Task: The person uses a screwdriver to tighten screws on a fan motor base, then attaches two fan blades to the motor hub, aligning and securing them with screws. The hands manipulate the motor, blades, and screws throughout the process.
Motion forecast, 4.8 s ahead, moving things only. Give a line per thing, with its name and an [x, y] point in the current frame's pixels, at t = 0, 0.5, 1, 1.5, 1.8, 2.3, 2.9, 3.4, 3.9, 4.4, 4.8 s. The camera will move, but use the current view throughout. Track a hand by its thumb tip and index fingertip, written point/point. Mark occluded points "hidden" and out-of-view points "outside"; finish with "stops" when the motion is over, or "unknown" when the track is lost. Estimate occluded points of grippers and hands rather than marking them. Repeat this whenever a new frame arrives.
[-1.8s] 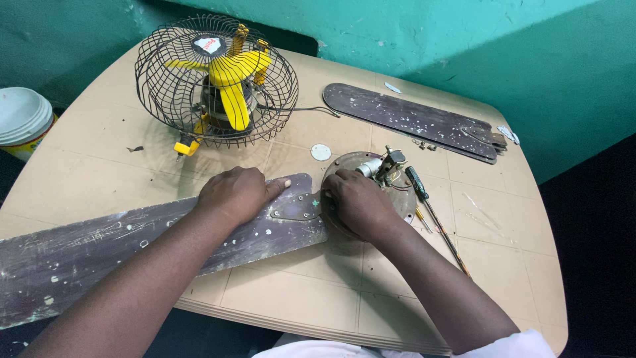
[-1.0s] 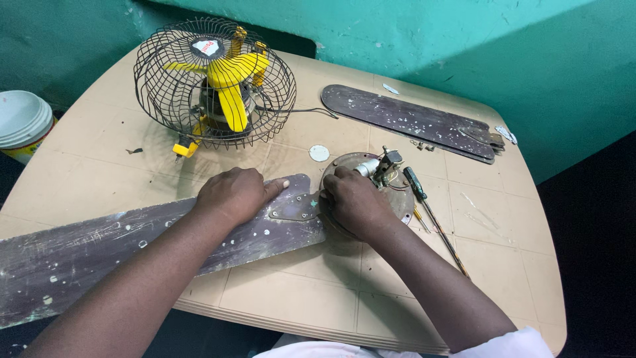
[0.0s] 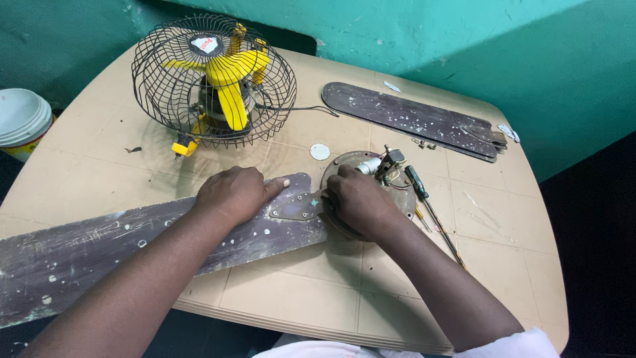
long paint-speckled fan blade: [164, 246] [163, 245] [161, 245] [156, 243] [153, 245] [154, 245] [148, 246] stops
right hand: [327, 195]/[333, 190] [325, 197]/[332, 190] [327, 190]/[323, 169] [303, 289]/[309, 253] [274, 253]/[274, 229] [247, 250]/[250, 225] [263, 233]/[268, 216] [289, 276]/[283, 257] [344, 220]/[340, 211] [324, 198]/[325, 190] [329, 200]/[325, 189]

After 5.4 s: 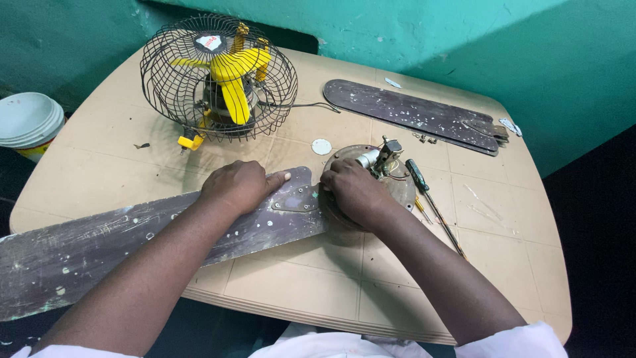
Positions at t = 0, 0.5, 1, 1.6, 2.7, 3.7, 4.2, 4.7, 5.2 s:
right hand: [328, 191]/[325, 186] [326, 190]/[327, 184] [336, 186]/[324, 174] [330, 190]/[327, 183] [323, 187]/[326, 180] [326, 187]/[326, 181] [322, 186]/[326, 180] [323, 185]/[328, 179] [323, 174]/[328, 174]

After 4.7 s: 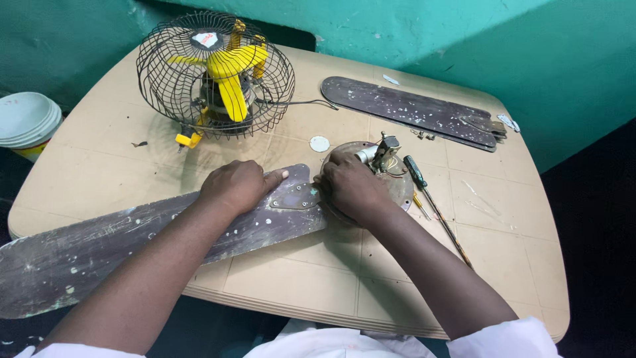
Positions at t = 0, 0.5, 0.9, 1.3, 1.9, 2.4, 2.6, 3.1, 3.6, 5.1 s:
long paint-speckled fan blade: [152, 237] [153, 239] [150, 236] [152, 236] [152, 236] [157, 232] [161, 228] [159, 235] [166, 233] [160, 232]
long screwdriver with dark green handle: [435, 208] [435, 208] [435, 208] [435, 208] [435, 208] [435, 208] [435, 208] [443, 182] [493, 168] [366, 151]
left hand: [286, 175]/[258, 190] [285, 175]/[258, 188] [286, 175]/[258, 190] [286, 175]/[258, 188] [285, 174]/[258, 189] [282, 174]/[256, 183] [285, 173]/[257, 180] [299, 180]/[288, 162] [315, 201]/[316, 184] [327, 204]/[322, 196]
right hand: [322, 182]/[327, 176] [322, 172]/[327, 171] [326, 180]/[326, 177] [326, 181]/[326, 177] [326, 196]/[329, 188] [375, 195]/[376, 193] [437, 175]/[441, 182] [438, 184]/[440, 168] [460, 172]/[473, 156] [361, 157]/[360, 131]

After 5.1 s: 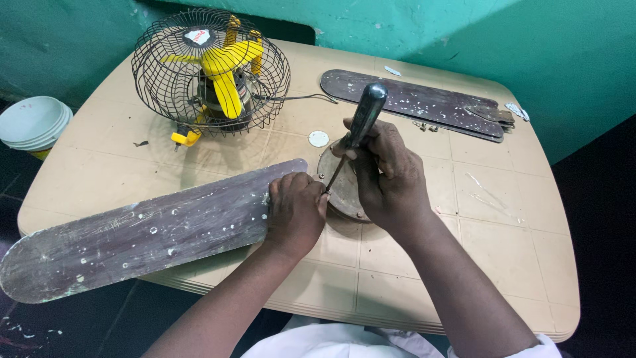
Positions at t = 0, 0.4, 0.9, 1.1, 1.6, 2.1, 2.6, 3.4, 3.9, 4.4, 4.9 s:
long screwdriver with dark green handle: [351, 142] [341, 144] [353, 148] [352, 147] [357, 154] [371, 113] [344, 126] [337, 127] [340, 134] [329, 138] [330, 137]
left hand: [327, 199]/[322, 191] [327, 198]/[321, 191] [327, 198]/[322, 190] [327, 199]/[323, 192] [329, 197]/[322, 194] [330, 199]/[324, 194] [330, 199]/[325, 197] [328, 199]/[320, 193] [322, 202]/[319, 199] [317, 204]/[321, 205] [319, 208]/[322, 206]
right hand: [355, 150]/[352, 124] [346, 148]/[342, 131] [360, 151]/[350, 131] [357, 152]/[347, 131] [351, 135]/[361, 91] [351, 78]/[365, 75] [349, 95]/[345, 48] [358, 82]/[355, 71] [359, 79]/[363, 75] [359, 76]/[362, 79] [352, 73]/[352, 78]

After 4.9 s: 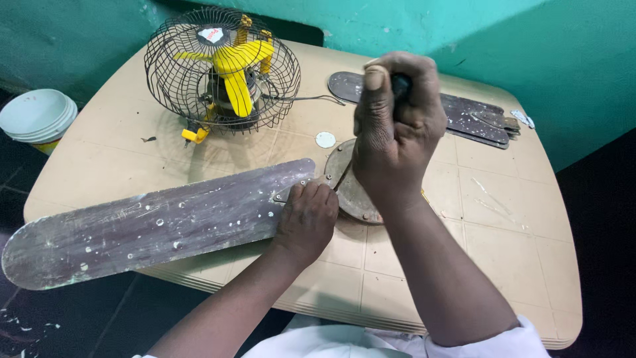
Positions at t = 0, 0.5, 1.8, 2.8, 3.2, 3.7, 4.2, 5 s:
long screwdriver with dark green handle: [368, 134] [361, 136] [366, 135] [358, 124] [344, 123] [355, 116] [341, 121] [353, 111]
left hand: [324, 209]/[328, 207] [328, 203]/[325, 200] [329, 189]/[323, 179] [327, 189]/[323, 184] stops
right hand: [371, 75]/[369, 80] [384, 94]/[364, 87] [392, 97]/[388, 91] [366, 70]/[373, 75] [326, 68]/[335, 36] [343, 71]/[367, 74] [345, 94]/[326, 59] [350, 71]/[359, 56]

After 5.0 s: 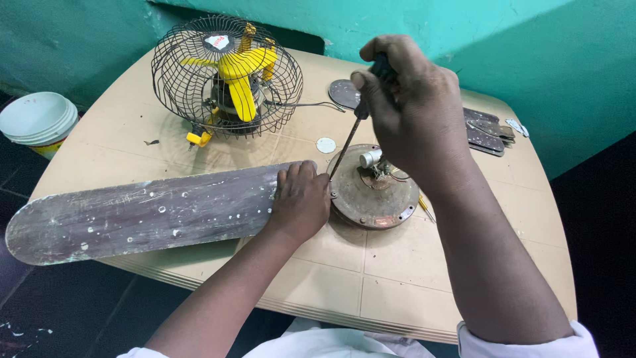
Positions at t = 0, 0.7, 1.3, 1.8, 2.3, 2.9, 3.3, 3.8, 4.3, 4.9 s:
long paint-speckled fan blade: [169, 213] [171, 208] [164, 225] [165, 224] [166, 226] [166, 225] [166, 224] [166, 225] [164, 235] [164, 234]
long screwdriver with dark green handle: [361, 112] [359, 123] [351, 132] [378, 111] [373, 119] [371, 121] [374, 120] [366, 119] [373, 121] [372, 116]
right hand: [359, 74]/[368, 60] [369, 74]/[363, 90] [374, 83]/[354, 98] [380, 80]/[383, 68] [407, 82]/[387, 67] [396, 85]/[380, 78] [405, 84]/[387, 80] [377, 83]/[372, 89] [381, 86]/[380, 92] [364, 93]/[381, 78]

